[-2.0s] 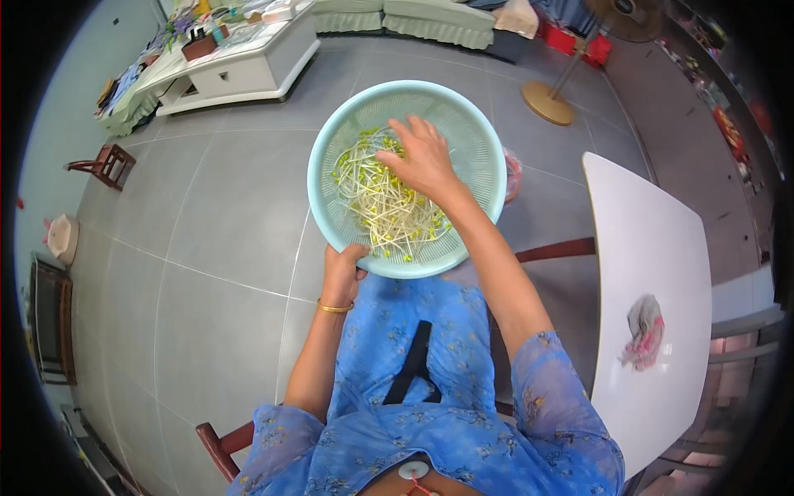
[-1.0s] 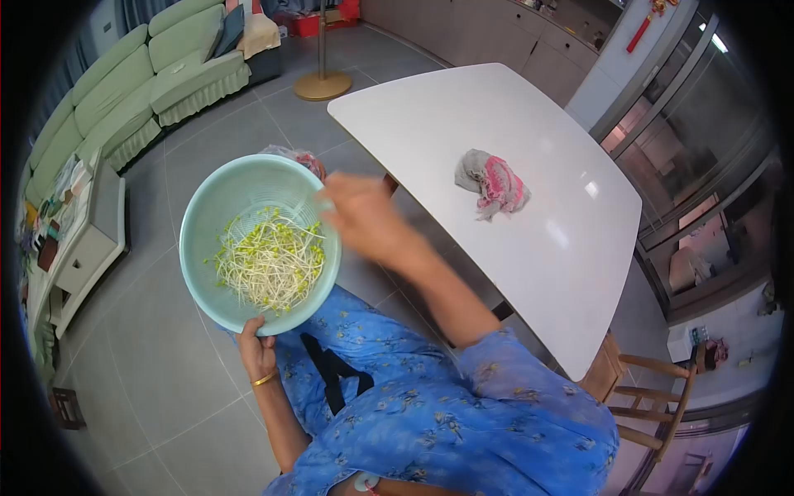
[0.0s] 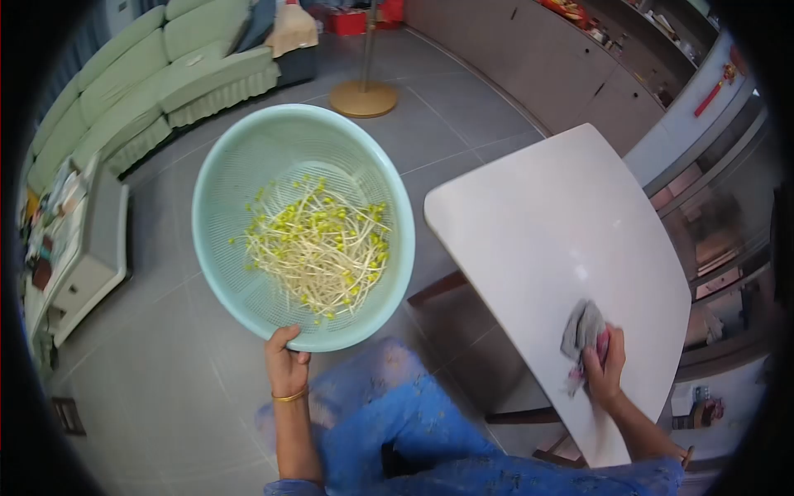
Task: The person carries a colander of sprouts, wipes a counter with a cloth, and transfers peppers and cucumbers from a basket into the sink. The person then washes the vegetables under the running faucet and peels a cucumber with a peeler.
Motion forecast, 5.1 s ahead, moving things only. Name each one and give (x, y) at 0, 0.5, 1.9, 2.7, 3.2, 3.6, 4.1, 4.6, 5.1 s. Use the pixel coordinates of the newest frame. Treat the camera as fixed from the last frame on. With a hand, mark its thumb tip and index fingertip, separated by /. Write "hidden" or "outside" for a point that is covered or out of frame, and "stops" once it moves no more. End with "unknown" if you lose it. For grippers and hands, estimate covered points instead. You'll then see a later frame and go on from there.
light green colander of bean sprouts: (304, 228) (370, 87) hidden hidden hidden hidden hidden hidden hidden
pink and gray cloth: (584, 340) (607, 293) hidden hidden hidden hidden hidden hidden hidden
left hand: (293, 325)/(293, 322) (341, 154)/(344, 154) unknown
right hand: (590, 351)/(600, 327) (622, 288)/(632, 262) unknown

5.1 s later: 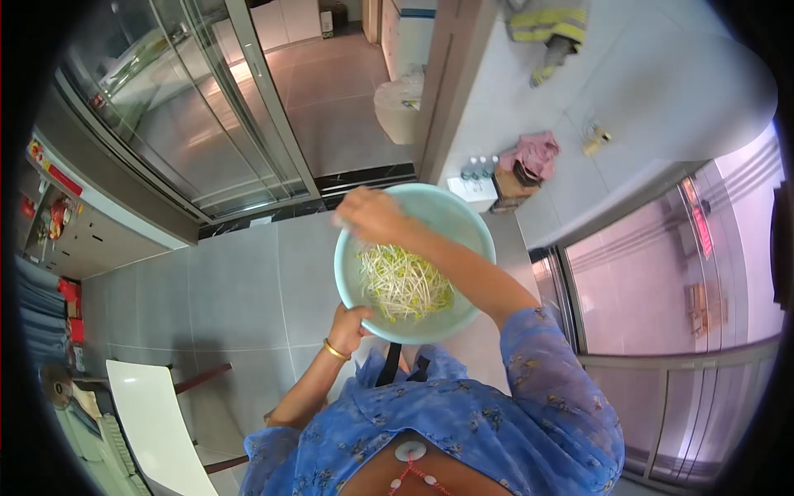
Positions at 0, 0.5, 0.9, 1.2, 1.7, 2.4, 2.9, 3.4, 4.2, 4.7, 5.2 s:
light green colander of bean sprouts: (413, 265) (364, 88) (334, 25) (335, 8) outside outside outside outside outside (232, 1) (194, 19)
pink and gray cloth: (342, 219) (335, 62) (355, 1) (359, 5) outside outside outside outside outside outside (201, 11)
left hand: (369, 312)/(372, 297) (338, 113)/(340, 112) (318, 41)/(319, 41) (323, 20)/(325, 21) outside outside outside outside outside (238, 1)/(236, 4) (196, 19)/(194, 23)
right hand: (354, 227)/(344, 219) (342, 67)/(333, 61) outside (362, 3)/outside outside outside outside outside outside outside (203, 10)/(199, 11)

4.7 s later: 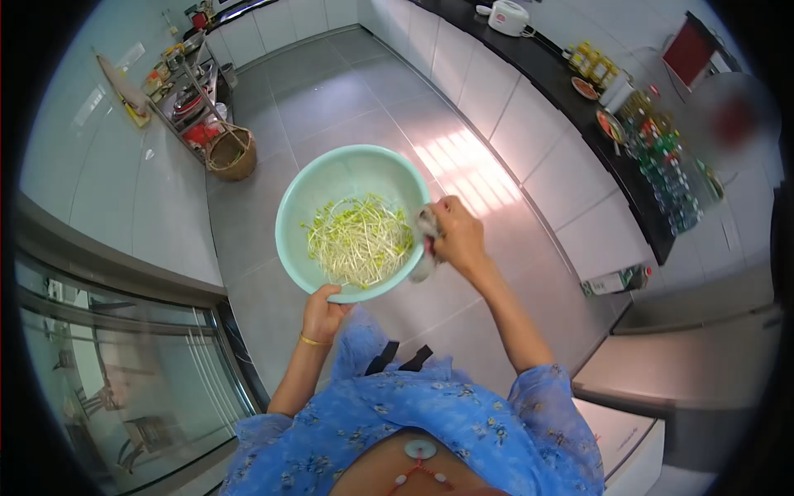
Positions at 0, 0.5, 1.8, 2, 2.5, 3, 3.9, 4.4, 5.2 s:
light green colander of bean sprouts: (354, 223) (319, 105) (300, 5) (296, 1) outside outside outside outside outside
pink and gray cloth: (427, 241) (358, 67) outside outside outside outside outside outside outside
left hand: (336, 286)/(338, 270) (285, 113)/(291, 112) (291, 1)/(291, 2) outside outside outside outside outside outside
right hand: (434, 232)/(429, 212) (362, 72)/(356, 62) outside outside outside outside outside outside outside

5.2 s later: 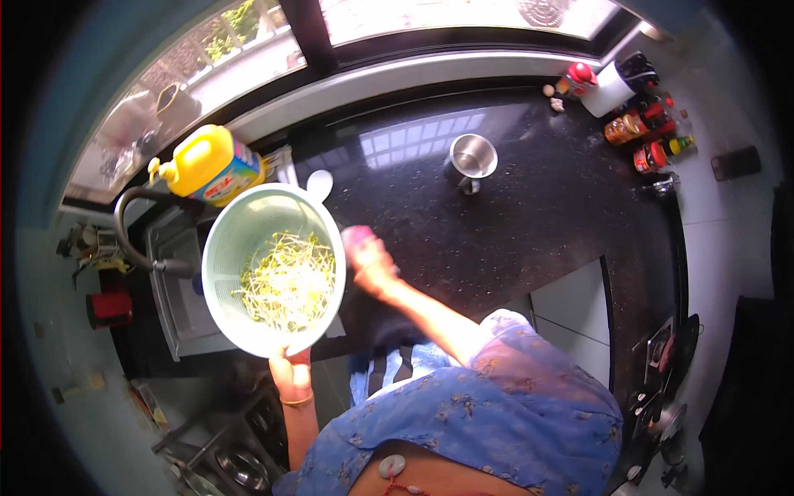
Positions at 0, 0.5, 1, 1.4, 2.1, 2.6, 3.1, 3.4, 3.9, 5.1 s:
light green colander of bean sprouts: (273, 270) (404, 136) (563, 136) (566, 145) (583, 155) (583, 155) (583, 155) (583, 155) (583, 155) hidden
pink and gray cloth: (357, 242) (526, 212) (524, 211) (478, 184) (390, 141) (255, 248) (278, 294) (321, 319) (346, 358) (177, 356)
white rice paddle: (319, 187) (319, 187) (319, 187) (319, 187) (327, 202) (259, 294) (256, 342) (303, 326) (379, 283) hidden
left hand: (286, 340)/(280, 318) (396, 205)/(391, 188) (559, 161)/(559, 150) (564, 167)/(555, 158) (322, 229)/(306, 217) (260, 314)/(255, 315) (255, 366)/(251, 368) (302, 371)/(294, 369) (425, 344)/(408, 329) (295, 482)/(295, 480)
right hand: (366, 261)/(365, 245) (535, 225)/(532, 219) (527, 224)/(526, 214) (489, 267)/(485, 253) (393, 152)/(391, 135) (270, 245)/(257, 233) (289, 301)/(279, 286) (314, 308)/(310, 289) (361, 351)/(346, 354) (176, 359)/(172, 353)

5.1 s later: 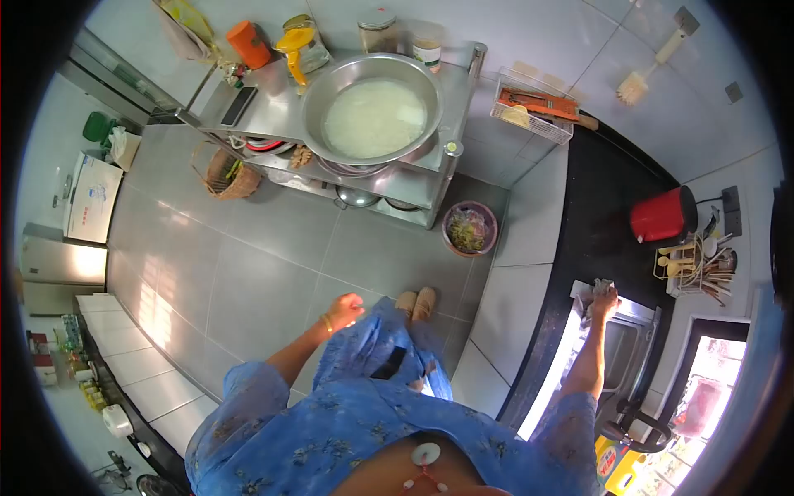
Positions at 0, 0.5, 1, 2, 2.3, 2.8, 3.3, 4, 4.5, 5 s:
pink and gray cloth: (600, 293) (610, 287) (300, 225) (241, 111) (243, 111) (239, 116) (243, 108) (208, 373) (289, 418) outside
wicker basket of peppers: (231, 174) (231, 174) (231, 174) (231, 174) (231, 174) (226, 163) (221, 157) (205, 202) (289, 246) (387, 299)
pair of pale green cucumbers: hidden hidden hidden (229, 166) (229, 166) hidden hidden hidden hidden (385, 308)
left hand: (362, 311)/(361, 306) (344, 319)/(343, 314) (278, 319)/(279, 316) (176, 196)/(178, 195) (175, 168)/(177, 168) (192, 147)/(192, 144) (192, 144)/(190, 144) (182, 180)/(177, 181) (257, 240)/(254, 238) (365, 314)/(361, 311)
right hand: (600, 290)/(606, 284) (606, 285)/(610, 282) (308, 223)/(303, 206) (242, 113)/(242, 105) (241, 117)/(244, 107) (239, 110)/(245, 105) (237, 116)/(242, 111) (211, 372)/(218, 375) (289, 421)/(301, 421) outside

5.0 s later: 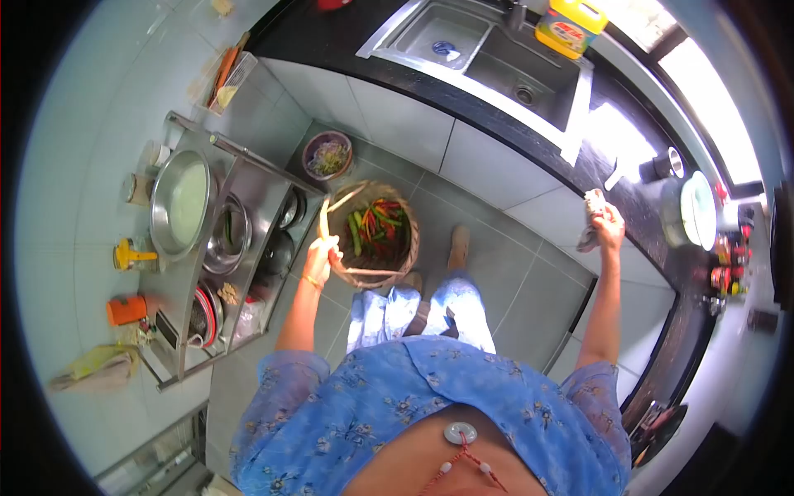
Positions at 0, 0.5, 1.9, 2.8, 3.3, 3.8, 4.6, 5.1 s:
pink and gray cloth: (593, 217) (586, 110) hidden hidden hidden hidden hidden hidden
wicker basket of peppers: (370, 234) (392, 204) (414, 177) (369, 170) (374, 166) (370, 164) (370, 184) (374, 201)
pair of pale green cucumbers: (356, 228) (384, 165) (420, 173) (458, 49) (450, 41) stops
green pepper: hidden hidden hidden hidden hidden hidden (364, 185) (361, 160)
left hand: (335, 238)/(333, 242) (392, 126)/(385, 127) (401, 65)/(401, 75) (344, 59)/(344, 63) (345, 42)/(344, 45) (328, 47)/(326, 48) (318, 56)/(313, 64) (337, 140)/(337, 138)
right hand: (595, 219)/(598, 202) (578, 112)/(576, 100) (417, 159)/(415, 154) (453, 44)/(455, 47) (450, 40)/(455, 38) (365, 131)/(358, 135) (331, 171)/(341, 163) (370, 162)/(382, 164)

